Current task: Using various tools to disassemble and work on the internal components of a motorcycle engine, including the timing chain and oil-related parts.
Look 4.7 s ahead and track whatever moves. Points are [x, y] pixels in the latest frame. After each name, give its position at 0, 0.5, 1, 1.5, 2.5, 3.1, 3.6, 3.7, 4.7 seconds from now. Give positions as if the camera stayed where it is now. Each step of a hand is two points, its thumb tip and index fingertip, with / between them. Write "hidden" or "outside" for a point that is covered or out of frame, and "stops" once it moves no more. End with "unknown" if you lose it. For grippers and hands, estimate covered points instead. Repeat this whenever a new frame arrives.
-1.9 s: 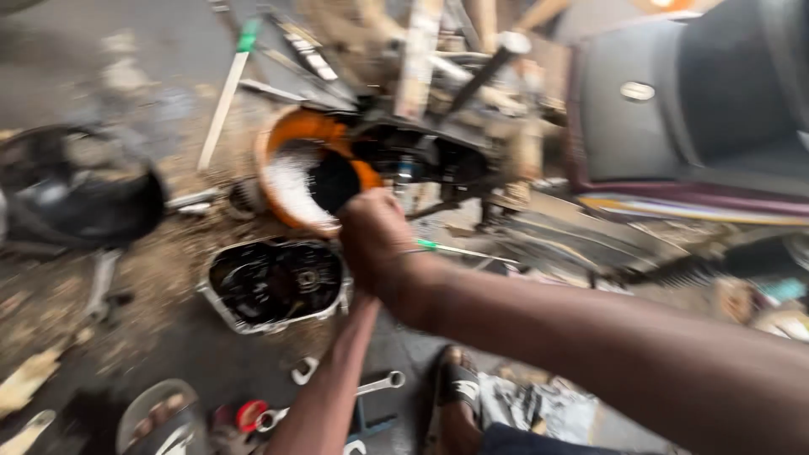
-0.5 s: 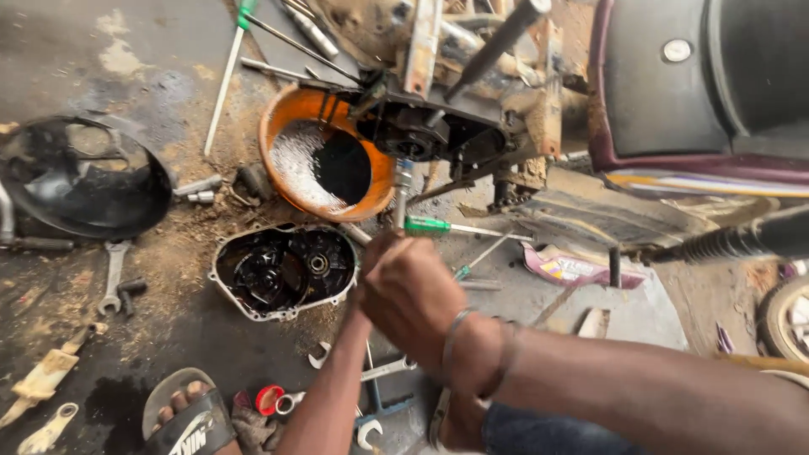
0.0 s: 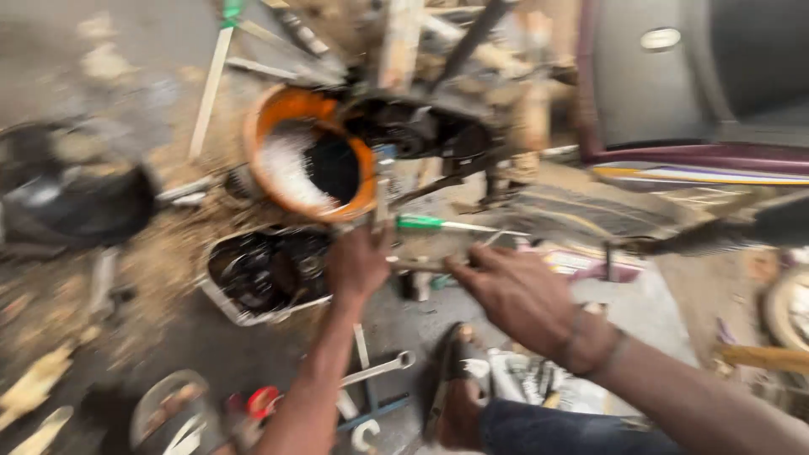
T-handle socket wrench: [382, 221] [356, 212] [376, 231] [375, 227] [374, 229] [382, 232] [373, 233] stops
left hand: [386, 225]/[382, 243] [345, 227]/[329, 236] [375, 235]/[363, 245] [383, 226]/[376, 249] [385, 225]/[378, 241] [364, 229]/[354, 246] [324, 224]/[338, 226] [325, 223]/[341, 226] [349, 229]/[368, 219]
right hand: [473, 283]/[441, 256] [451, 281]/[443, 271] [459, 289]/[439, 272] [466, 279]/[442, 267] [463, 262]/[445, 249] [470, 264]/[455, 251] [461, 274]/[446, 255] [455, 274]/[439, 253] [390, 279]/[381, 239]

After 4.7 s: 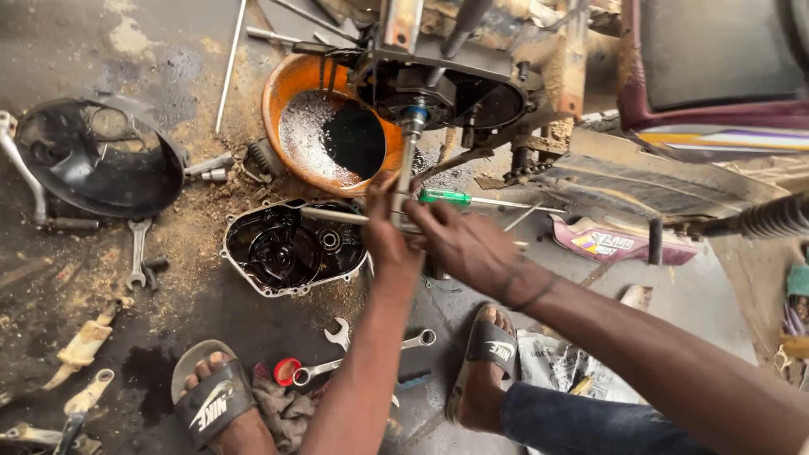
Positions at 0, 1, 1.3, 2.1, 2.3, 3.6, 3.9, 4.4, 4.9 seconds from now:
T-handle socket wrench: [402, 196] [427, 175] [424, 174] [429, 182] [434, 182] [421, 182] stops
steel extension pipe: hidden hidden hidden [351, 266] [278, 221] [316, 201] [312, 196] [309, 192] [261, 160]
left hand: [376, 190]/[395, 179] [416, 318]/[398, 314] [437, 253]/[435, 233] [268, 231]/[275, 233] [175, 211]/[187, 207] [224, 184]/[258, 196] [243, 183]/[268, 195] [266, 186]/[275, 201] [249, 171]/[257, 189]
right hand: [418, 241]/[409, 200] [423, 195]/[422, 191] [426, 195]/[422, 199] [433, 208]/[439, 216] [434, 208]/[436, 215] [404, 224]/[416, 212] [408, 217]/[411, 212] [406, 219]/[413, 204] [408, 221]/[409, 209]

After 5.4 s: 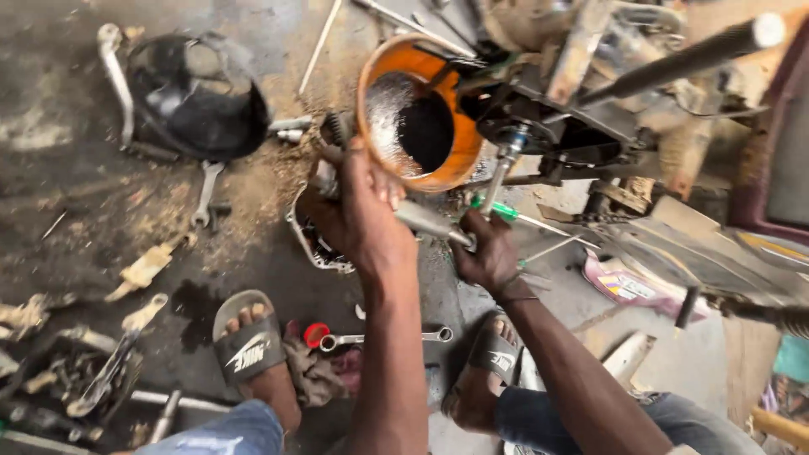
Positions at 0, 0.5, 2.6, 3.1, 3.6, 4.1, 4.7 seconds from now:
T-handle socket wrench: [487, 206] [488, 185] [465, 210] [465, 214] [468, 208] [461, 221] [464, 211]
steel extension pipe: [389, 206] [547, 231] hidden hidden [573, 277] [603, 287] [574, 285]
left hand: [371, 146]/[376, 171] [582, 191]/[565, 234] unknown
right hand: [455, 235]/[460, 228] [465, 222]/[466, 215] [466, 212]/[460, 224] [468, 210]/[461, 216] [476, 208]/[464, 218] [472, 216]/[456, 223] [485, 219]/[465, 213]

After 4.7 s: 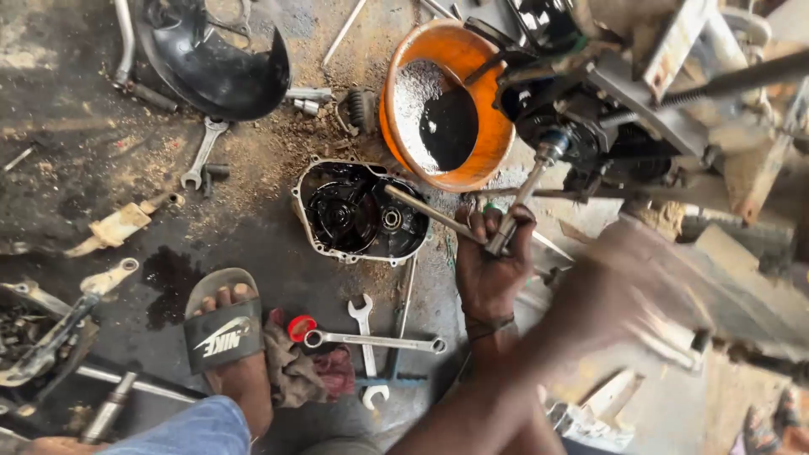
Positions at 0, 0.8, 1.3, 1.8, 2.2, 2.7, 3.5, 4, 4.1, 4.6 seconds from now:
T-handle socket wrench: [513, 215] [498, 221] [499, 215] [503, 225] [511, 235] [511, 230] [518, 235] [525, 229] [511, 233] [526, 168]
steel extension pipe: [626, 310] [642, 321] [575, 298] [545, 290] [537, 290] [529, 283] [553, 305] [558, 293] [540, 272] [509, 229]
left hand: [652, 287]/[660, 275] [402, 180]/[428, 193] [403, 174]/[427, 197] [441, 174]/[448, 209] [474, 190]/[470, 221] [492, 199]/[479, 227] [477, 181]/[484, 220] [457, 177]/[476, 198] [458, 178]/[480, 199] [477, 177]/[468, 184]
right hand: [534, 226]/[515, 216] [539, 299]/[562, 267] [555, 285]/[557, 282] [514, 274]/[524, 264] [509, 272]/[516, 267] [501, 268]/[504, 268] [528, 295]/[540, 293] [566, 269]/[557, 225] [533, 258]/[527, 222] [501, 234]/[509, 202]

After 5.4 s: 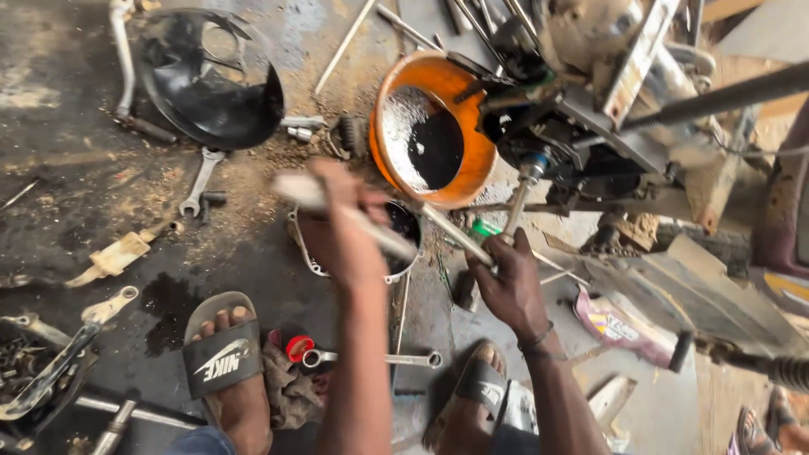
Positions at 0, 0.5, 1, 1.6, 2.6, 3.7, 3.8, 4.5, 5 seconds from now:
T-handle socket wrench: [509, 230] [503, 234] [501, 233] [504, 232] [504, 220] [504, 223] [505, 224] [509, 230] [501, 244]
steel extension pipe: [348, 217] [304, 162] [312, 161] [326, 107] [396, 162] [405, 170] [406, 178] [447, 189] [424, 205]
left hand: [338, 164]/[356, 175] [199, 127]/[264, 128] [275, 133]/[278, 115] [347, 141]/[357, 131] [439, 172]/[433, 165] [336, 127]/[375, 136] [314, 124]/[375, 142] [400, 74]/[409, 135] [398, 84]/[394, 127]

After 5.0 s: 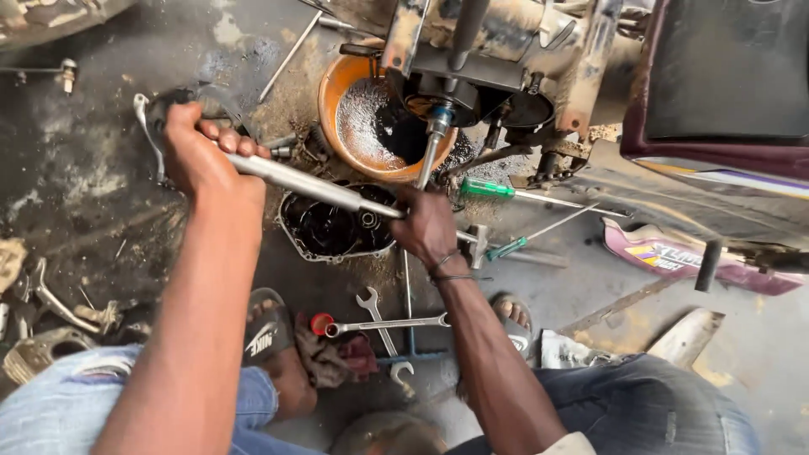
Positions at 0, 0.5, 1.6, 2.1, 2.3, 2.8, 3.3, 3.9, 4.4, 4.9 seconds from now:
T-handle socket wrench: [421, 187] [417, 185] [431, 123] [429, 170] [416, 179] [410, 171] [423, 165] [420, 167] [407, 175] [412, 179]
steel extension pipe: [272, 172] [269, 171] [385, 169] [438, 208] [485, 201] [555, 190] [468, 199] [472, 238] [475, 227] [477, 229]
left hand: [194, 98]/[204, 126] [195, 108]/[199, 133] [405, 131]/[408, 176] [514, 178]/[506, 153] unknown
right hand: [409, 210]/[397, 191] [399, 210]/[393, 197] [392, 195]/[402, 198] [407, 186]/[411, 202] [406, 189]/[407, 203] [412, 175]/[406, 186] [415, 174]/[408, 182] [389, 185]/[396, 188] [393, 189]/[396, 194] [400, 188]/[399, 197]

